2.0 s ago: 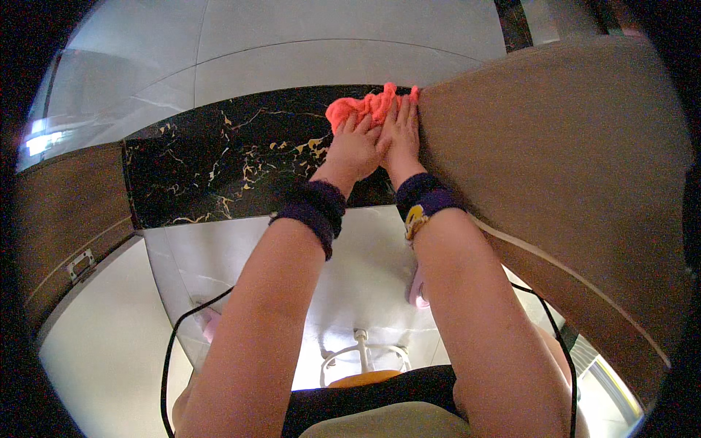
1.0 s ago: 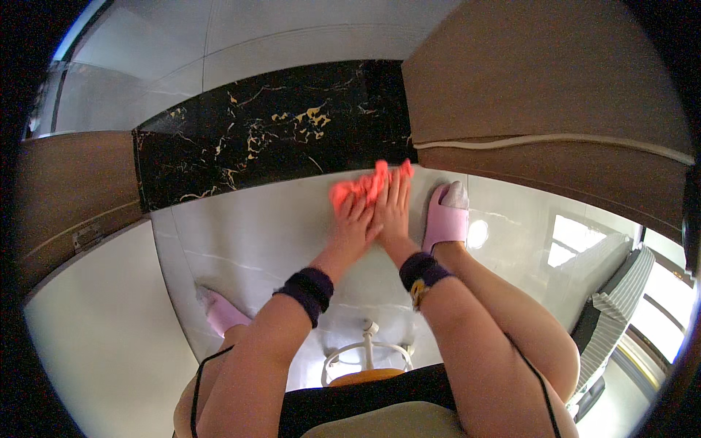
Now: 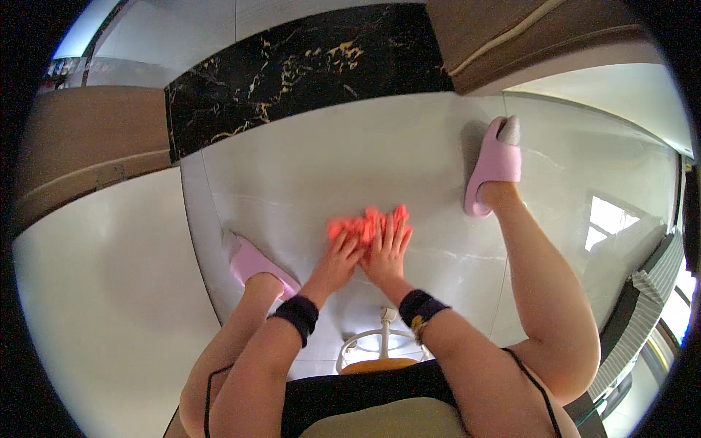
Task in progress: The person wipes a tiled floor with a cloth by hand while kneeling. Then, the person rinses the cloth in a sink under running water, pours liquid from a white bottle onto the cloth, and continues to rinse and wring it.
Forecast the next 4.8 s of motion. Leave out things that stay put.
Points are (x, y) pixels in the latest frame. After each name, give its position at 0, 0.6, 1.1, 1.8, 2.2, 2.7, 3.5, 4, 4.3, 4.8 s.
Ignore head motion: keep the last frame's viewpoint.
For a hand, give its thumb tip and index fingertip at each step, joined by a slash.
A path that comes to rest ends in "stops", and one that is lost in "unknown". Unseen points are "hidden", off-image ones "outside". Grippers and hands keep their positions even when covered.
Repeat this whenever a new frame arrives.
coral pink cloth: (368, 228) (297, 184) (363, 265) (373, 238) (354, 268) (361, 230) (339, 281) (357, 255) (360, 182) (452, 101)
left hand: (352, 261)/(363, 245) (303, 217)/(299, 199) (374, 283)/(373, 272) (368, 249)/(381, 242) (345, 278)/(356, 271) (349, 222)/(358, 211) (328, 280)/(337, 267) (347, 273)/(349, 255) (356, 206)/(353, 186) (440, 122)/(443, 105)
right hand: (360, 248)/(381, 216) (303, 210)/(287, 186) (377, 278)/(362, 265) (386, 249)/(388, 231) (361, 275)/(360, 257) (373, 226)/(367, 204) (352, 279)/(343, 264) (364, 275)/(358, 254) (363, 206)/(362, 181) (458, 122)/(460, 101)

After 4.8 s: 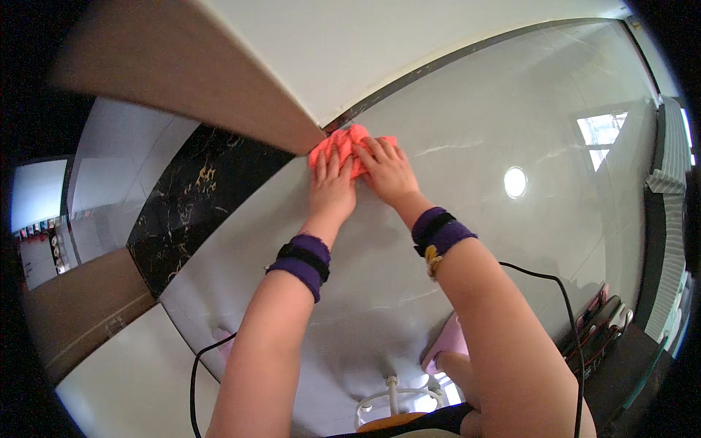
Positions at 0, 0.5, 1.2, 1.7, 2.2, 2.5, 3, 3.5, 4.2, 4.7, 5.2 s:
coral pink cloth: (350, 149) (414, 114) (316, 257) (337, 181) (337, 350) (297, 286) (394, 196) (355, 342) (349, 276) (335, 321) (295, 342)
left hand: (350, 180)/(345, 158) (394, 130)/(401, 115) (312, 288)/(309, 269) (315, 208)/(325, 190) (335, 367)/(334, 353) (317, 307)/(302, 291) (385, 221)/(388, 205) (342, 359)/(353, 349) (338, 297)/(353, 285) (332, 338)/(341, 327) (310, 356)/(301, 342)
right hand: (367, 170)/(357, 146) (414, 131)/(417, 104) (329, 279)/(311, 262) (345, 208)/(339, 177) (358, 359)/(341, 347) (320, 289)/(302, 284) (416, 208)/(398, 192) (371, 359)/(359, 345) (370, 290)/(357, 274) (356, 333)/(345, 320) (311, 347)/(295, 346)

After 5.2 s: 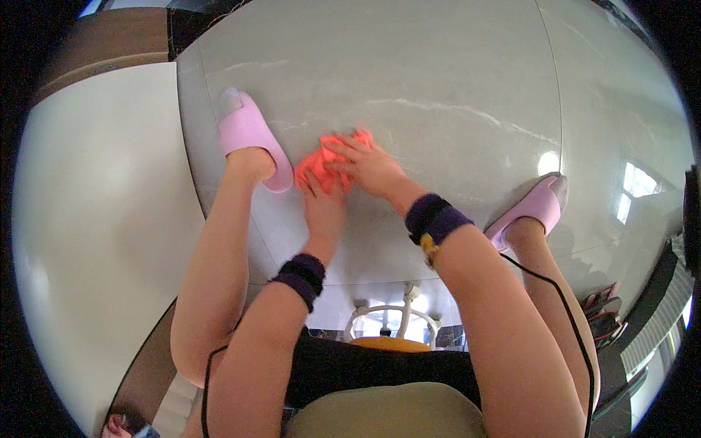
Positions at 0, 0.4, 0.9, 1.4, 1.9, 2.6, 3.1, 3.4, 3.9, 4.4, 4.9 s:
coral pink cloth: (331, 161) (413, 233) (323, 224) (419, 234) (351, 211) (419, 243) (466, 195) (452, 220) (408, 244) (498, 200) (437, 235)
left hand: (336, 193)/(336, 168) (406, 252)/(414, 235) (321, 242)/(315, 230) (413, 210)/(408, 201) (320, 218)/(320, 215) (414, 226)/(409, 210) (436, 212)/(437, 196) (424, 224)/(426, 207) (401, 259)/(400, 233) (409, 243)/(419, 225) (399, 255)/(408, 244)
right hand: (354, 171)/(333, 162) (433, 242)/(416, 233) (329, 236)/(313, 228) (400, 244)/(393, 243) (359, 225)/(339, 210) (411, 248)/(401, 244) (474, 201)/(460, 182) (434, 247)/(450, 214) (417, 256)/(421, 234) (489, 211)/(515, 188) (418, 247)/(419, 229)

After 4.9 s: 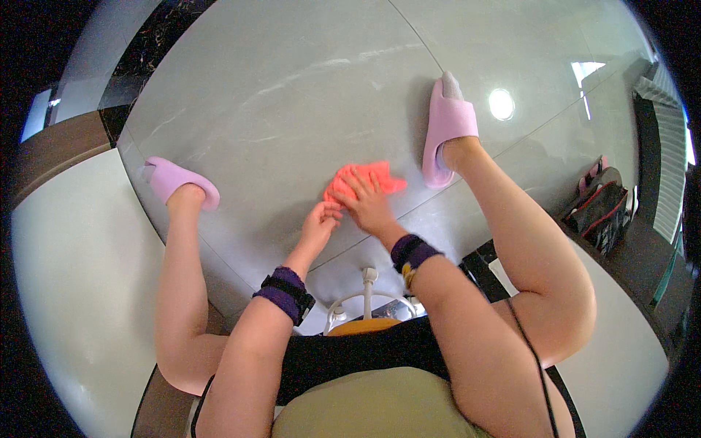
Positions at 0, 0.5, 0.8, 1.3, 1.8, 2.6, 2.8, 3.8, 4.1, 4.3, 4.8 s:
coral pink cloth: (360, 185) (355, 192) (356, 190) (355, 180) (405, 113) (327, 132) (371, 96) (306, 162) (294, 150) (300, 220) (380, 205)
left hand: (333, 219)/(338, 206) (321, 215)/(327, 204) (324, 215)/(331, 204) (340, 212)/(348, 184) (385, 137)/(397, 115) (315, 167)/(315, 138) (348, 118)/(361, 97) (296, 180)/(301, 165) (277, 174)/(279, 154) (301, 236)/(296, 221) (374, 217)/(366, 203)
right hand: (347, 204)/(335, 185) (340, 213)/(328, 190) (346, 204)/(339, 181) (349, 201)/(349, 172) (390, 134)/(401, 106) (319, 153)/(310, 126) (357, 119)/(355, 92) (309, 181)/(302, 157) (292, 165)/(282, 146) (304, 235)/(292, 219) (379, 211)/(369, 204)

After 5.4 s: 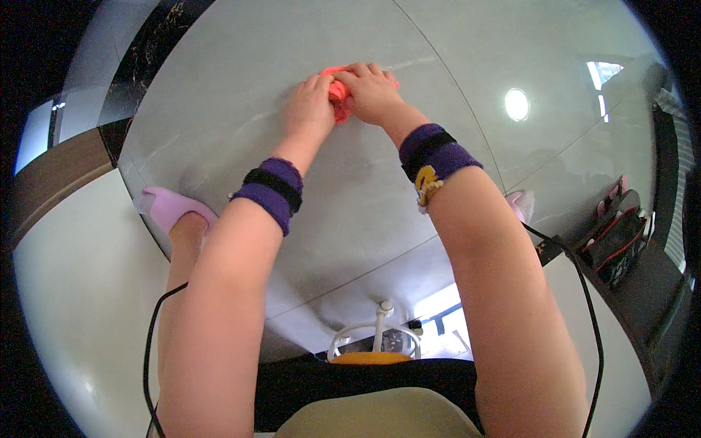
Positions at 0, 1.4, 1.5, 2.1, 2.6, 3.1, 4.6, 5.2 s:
coral pink cloth: (345, 92) (400, 242) (379, 262) (443, 211) (354, 277) (332, 281) (391, 249) (419, 188)
left hand: (325, 102)/(329, 83) (391, 242)/(397, 233) (368, 263)/(374, 254) (426, 221)/(437, 211) (352, 279)/(358, 271) (333, 288)/(324, 277) (379, 241)/(385, 226) (370, 223)/(371, 217)
right hand: (348, 103)/(336, 84) (379, 253)/(397, 232) (361, 273)/(374, 253) (430, 223)/(441, 203) (343, 283)/(355, 264) (333, 298)/(324, 284) (379, 260)/(390, 238) (406, 202)/(411, 180)

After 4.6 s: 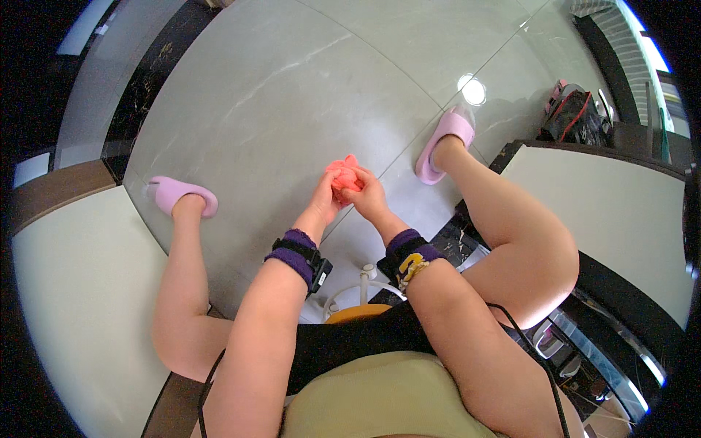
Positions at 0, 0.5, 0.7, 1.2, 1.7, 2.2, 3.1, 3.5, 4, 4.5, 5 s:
coral pink cloth: (345, 177) (357, 127) (353, 149) (405, 196) (300, 163) (317, 190) (286, 102) (276, 76) (227, 98) (44, 299) hidden
left hand: (331, 169)/(337, 163) (325, 166)/(327, 167) (329, 182)/(331, 182) unknown
right hand: (337, 188)/(341, 167) (351, 144)/(347, 122) (355, 167)/(347, 151) (394, 197)/(410, 184) (301, 169)/(297, 153) (320, 188)/(310, 167) (293, 100)/(274, 92) (279, 73)/(273, 73) (235, 87)/(220, 97) unknown

